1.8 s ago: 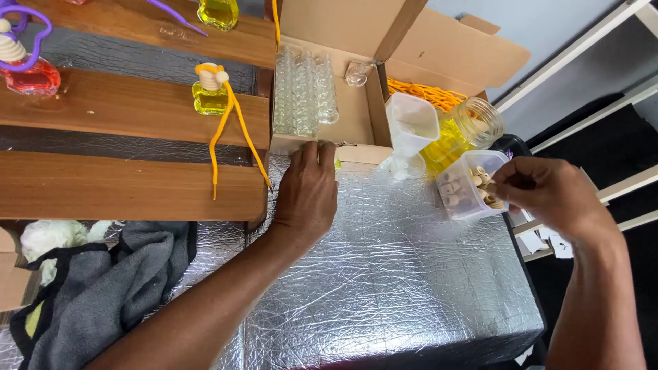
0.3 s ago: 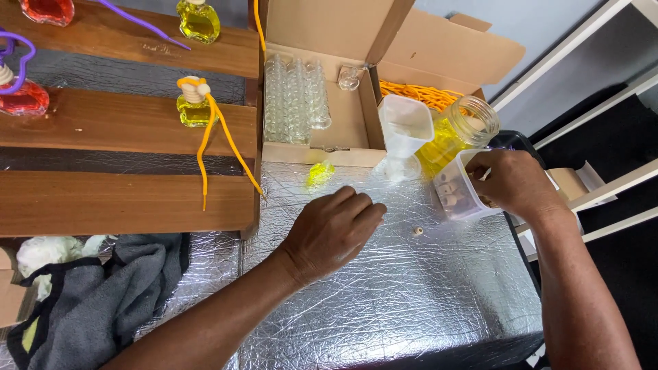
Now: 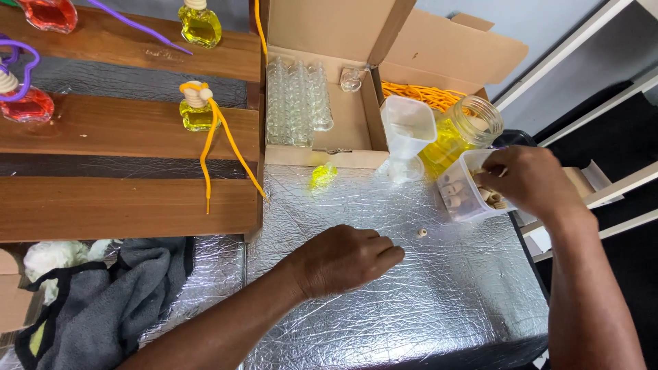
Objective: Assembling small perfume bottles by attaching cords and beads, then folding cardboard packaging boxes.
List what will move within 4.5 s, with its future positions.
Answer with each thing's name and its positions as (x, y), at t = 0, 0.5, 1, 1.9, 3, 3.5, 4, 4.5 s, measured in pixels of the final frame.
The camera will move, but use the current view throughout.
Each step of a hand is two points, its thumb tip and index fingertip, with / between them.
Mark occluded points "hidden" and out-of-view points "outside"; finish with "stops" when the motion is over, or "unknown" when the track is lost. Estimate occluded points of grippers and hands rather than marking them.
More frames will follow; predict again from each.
wooden bottle cap: hidden hidden (395, 232) (367, 199) (391, 280) (363, 197) (359, 190) (359, 185)
orange cord: hidden hidden hidden (452, 14) (463, 198) (399, 232) (387, 244) (383, 244)
left hand: (370, 250)/(387, 258) (397, 256)/(409, 216) (395, 238)/(399, 227) (379, 207)/(383, 175) (385, 295)/(405, 286) (368, 209)/(366, 190) (368, 202)/(365, 183) (368, 193)/(368, 176)
right hand: (478, 176)/(479, 173) (401, 237)/(397, 224) (447, 89)/(440, 83) outside (464, 209)/(446, 201) (410, 188)/(390, 170) (400, 196)/(374, 174) (381, 188)/(375, 181)

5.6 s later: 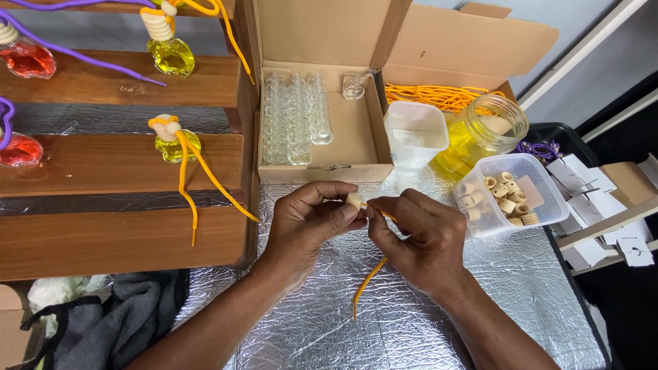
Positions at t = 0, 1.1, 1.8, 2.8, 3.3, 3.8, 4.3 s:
left hand: (355, 208)/(356, 190) (355, 209)/(351, 190) (359, 217)/(350, 190) (355, 214)/(349, 194) (348, 207)/(342, 187) (355, 210)/(347, 190) (355, 214)/(349, 195)
right hand: (370, 209)/(365, 209) (370, 204)/(363, 214) (367, 206)/(359, 206) (364, 214)/(367, 207) (362, 213)/(351, 207) (362, 207)/(355, 203) (365, 208)/(360, 210)

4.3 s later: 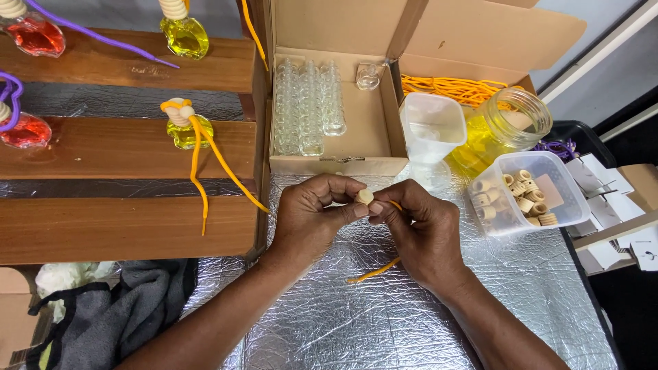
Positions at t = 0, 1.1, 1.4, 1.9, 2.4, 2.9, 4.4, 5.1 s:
wooden bottle cap: (364, 197) (373, 203) (375, 204) (389, 203) (405, 196) (392, 216) (374, 225) (378, 231)
orange cord: (381, 269) (393, 266) (394, 266) (400, 264) (388, 205) (358, 256) (328, 298) (323, 303)
left hand: (367, 208)/(362, 187) (357, 201)/(365, 197) (360, 203)/(367, 201) (356, 205)/(359, 197) (334, 182)/(335, 180) (294, 274)/(325, 301) (373, 238)/(391, 217) (385, 244)/(385, 240)
right hand: (379, 202)/(374, 203) (383, 209)/(373, 196) (383, 212)/(374, 199) (385, 217)/(380, 201) (400, 201)/(398, 193) (392, 227)/(386, 213) (467, 199)/(461, 193) (543, 194)/(535, 183)

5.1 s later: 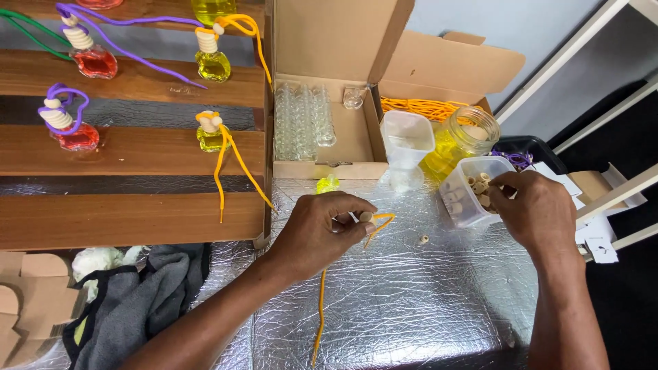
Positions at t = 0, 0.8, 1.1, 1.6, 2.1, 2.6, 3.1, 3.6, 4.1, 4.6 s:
wooden bottle cap: (366, 217) (364, 215) (366, 218) (356, 210) (349, 204) (360, 204) (333, 178) (316, 166) (314, 172) (326, 191)
orange cord: (323, 277) (322, 279) (322, 280) (319, 271) (373, 209) (346, 256) (347, 224) (339, 223) (353, 226) (378, 221)
left hand: (371, 227)/(371, 224) (369, 222)/(373, 208) (368, 224)/(374, 211) (355, 218)/(364, 208) (347, 212)/(356, 203) (366, 212)/(366, 197) (333, 182)/(339, 166) (316, 172)/(321, 156) (316, 176)/(327, 167) (336, 199)/(334, 195)
right hand: (498, 189)/(492, 182) (501, 195)/(488, 187) (507, 178)/(505, 167) (385, 211)/(369, 214) (403, 219)/(389, 229) (346, 248)/(335, 227) (344, 255)/(342, 279) (351, 263)/(346, 288) (383, 279)/(379, 301) (437, 252)/(435, 266)

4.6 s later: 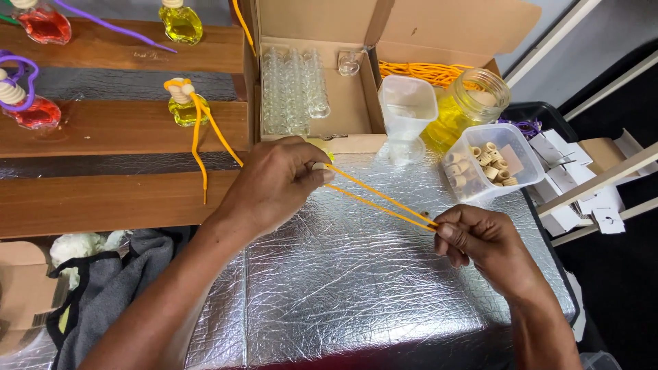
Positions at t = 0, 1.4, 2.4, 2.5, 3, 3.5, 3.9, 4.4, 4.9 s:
wooden bottle cap: (319, 166) (310, 307) (316, 299) (316, 298) (318, 295) (318, 294) (318, 293) (316, 292) (346, 300)
orange cord: (376, 198) (345, 260) (350, 247) (352, 247) (352, 243) (354, 246) (364, 244) (369, 252) (331, 208)
left hand: (330, 175)/(328, 171) (356, 217)/(363, 212) (356, 206)/(362, 201) (357, 208)/(363, 204) (358, 207)/(365, 202) (357, 209)/(364, 204) (354, 188)/(363, 176) (361, 199)/(366, 199) (280, 121)/(281, 128)
right hand: (439, 229)/(437, 244) (367, 207)/(364, 200) (370, 201)/(371, 183) (369, 197)/(372, 182) (372, 189)/(369, 180) (363, 190)/(360, 186) (358, 206)/(357, 180) (355, 219)/(365, 193) (369, 271)/(359, 281)

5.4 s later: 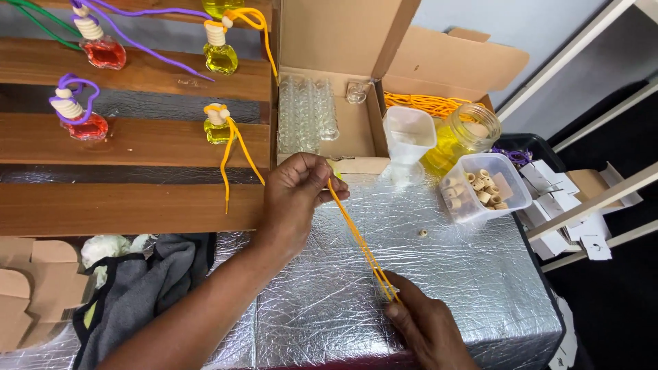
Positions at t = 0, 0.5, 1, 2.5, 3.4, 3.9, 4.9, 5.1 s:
wooden bottle cap: (380, 319) (411, 328) (417, 329) (416, 305) (416, 308) (416, 307) hidden hidden
orange cord: (358, 236) (373, 304) (424, 268) (386, 268) (385, 265) (393, 256) (338, 201) (336, 203)
small wooden bead: (422, 233) (422, 233) (422, 233) (368, 208) (377, 218) (380, 220) (383, 243) (382, 244)
left hand: (327, 165)/(327, 172) (388, 242)/(387, 241) (389, 246)/(393, 237) (369, 214)/(372, 201) (380, 226)/(380, 214) (376, 220)/(376, 219) (298, 145)/(291, 147) (289, 140)/(283, 143)
right hand: (390, 305)/(379, 275) (382, 257)/(379, 244) (435, 230)/(431, 228) (386, 223)/(384, 229) (383, 223)/(380, 220) (382, 224)/(373, 221) (377, 241)/(373, 234) (376, 242)/(380, 236)

